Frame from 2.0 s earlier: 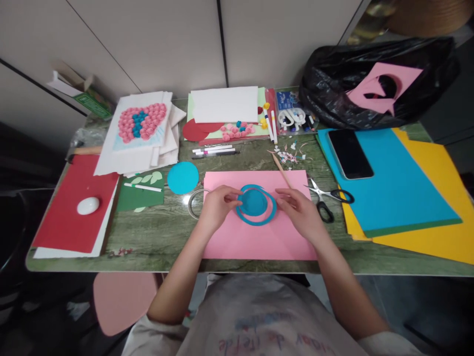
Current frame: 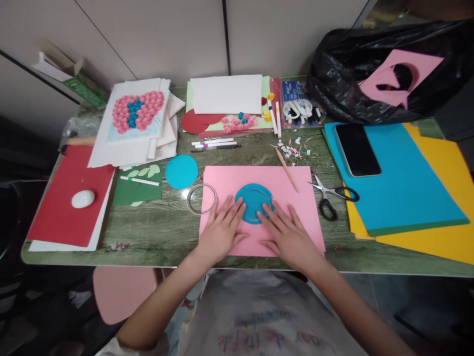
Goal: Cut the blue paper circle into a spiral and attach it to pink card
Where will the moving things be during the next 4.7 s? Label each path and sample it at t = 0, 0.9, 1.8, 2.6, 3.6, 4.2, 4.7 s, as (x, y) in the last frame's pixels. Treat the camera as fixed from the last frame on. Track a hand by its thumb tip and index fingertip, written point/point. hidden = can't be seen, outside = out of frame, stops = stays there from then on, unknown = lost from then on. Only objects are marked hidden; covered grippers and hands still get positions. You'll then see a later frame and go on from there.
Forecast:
thin tape roll: (201, 199) (201, 199) (198, 198) (239, 207) (233, 207) (238, 218) (202, 203)
left hand: (248, 234)/(247, 206) (267, 246)/(258, 217) (206, 216)/(211, 203) (249, 225)/(253, 216) (247, 226)/(251, 217) (246, 243)/(254, 238) (218, 223)/(222, 214)
right hand: (262, 240)/(257, 214) (270, 210)/(265, 191) (283, 213)/(281, 197) (262, 224)/(259, 222) (256, 224)/(257, 225) (266, 223)/(267, 226) (273, 200)/(267, 203)

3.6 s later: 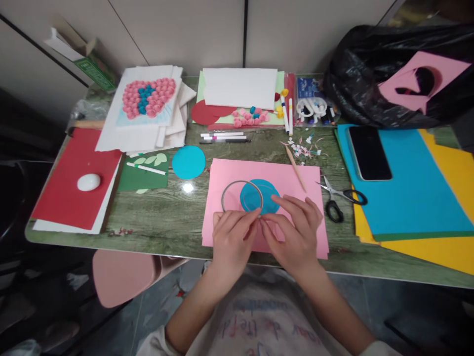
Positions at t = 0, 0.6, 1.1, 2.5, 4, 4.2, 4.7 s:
thin tape roll: (242, 200) (247, 212) (207, 195) stops
small white tape piece: hidden hidden (273, 197) (263, 196) stops
left hand: (255, 219)/(260, 211) (253, 236)/(262, 232) (223, 215)/(228, 207) (253, 213)/(262, 205) stops
right hand: (264, 218)/(265, 219) (274, 218)/(275, 221) (281, 197)/(275, 199) (272, 194)/(263, 199) stops

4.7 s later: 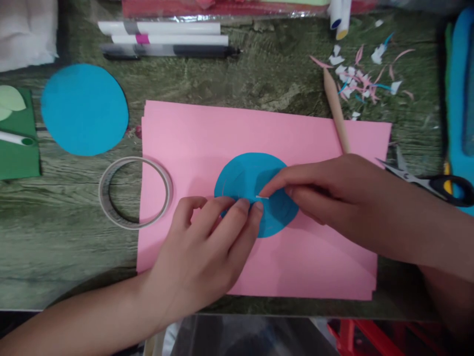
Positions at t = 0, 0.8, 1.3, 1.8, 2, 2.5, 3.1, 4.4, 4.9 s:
left hand: (239, 228)/(259, 210) (239, 226)/(260, 205) (244, 227)/(259, 208) (244, 224)/(258, 206) (244, 222)/(260, 203) (246, 223)/(260, 202) (242, 225)/(258, 195) (234, 238)/(252, 206) (232, 169)/(229, 157)
right hand: (289, 186)/(263, 203) (294, 193)/(264, 204) (301, 217)/(276, 215) (298, 195)/(269, 184) (308, 197)/(277, 171) (282, 217)/(269, 195) (277, 221)/(262, 203) (288, 224)/(266, 194) unknown

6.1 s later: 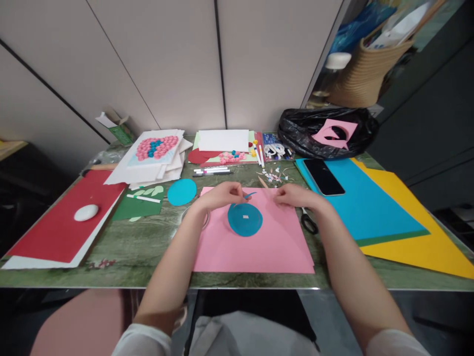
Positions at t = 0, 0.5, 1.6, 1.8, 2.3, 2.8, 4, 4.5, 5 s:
pointed wooden stick: (265, 185) (277, 175) (272, 178) (273, 177) (272, 179) (279, 175) (295, 172) (298, 175) (302, 183)
left hand: (245, 201)/(239, 199) (246, 201)/(239, 198) (249, 201)/(246, 202) (249, 200)/(244, 200) (248, 198)/(243, 198) (254, 199)/(248, 190) (261, 197)/(255, 191) stops
right hand: (274, 199)/(282, 204) (262, 191)/(260, 189) (259, 190)/(261, 191) (258, 191)/(260, 192) (258, 191)/(260, 193) (261, 186)/(264, 188) (266, 186)/(270, 188) stops

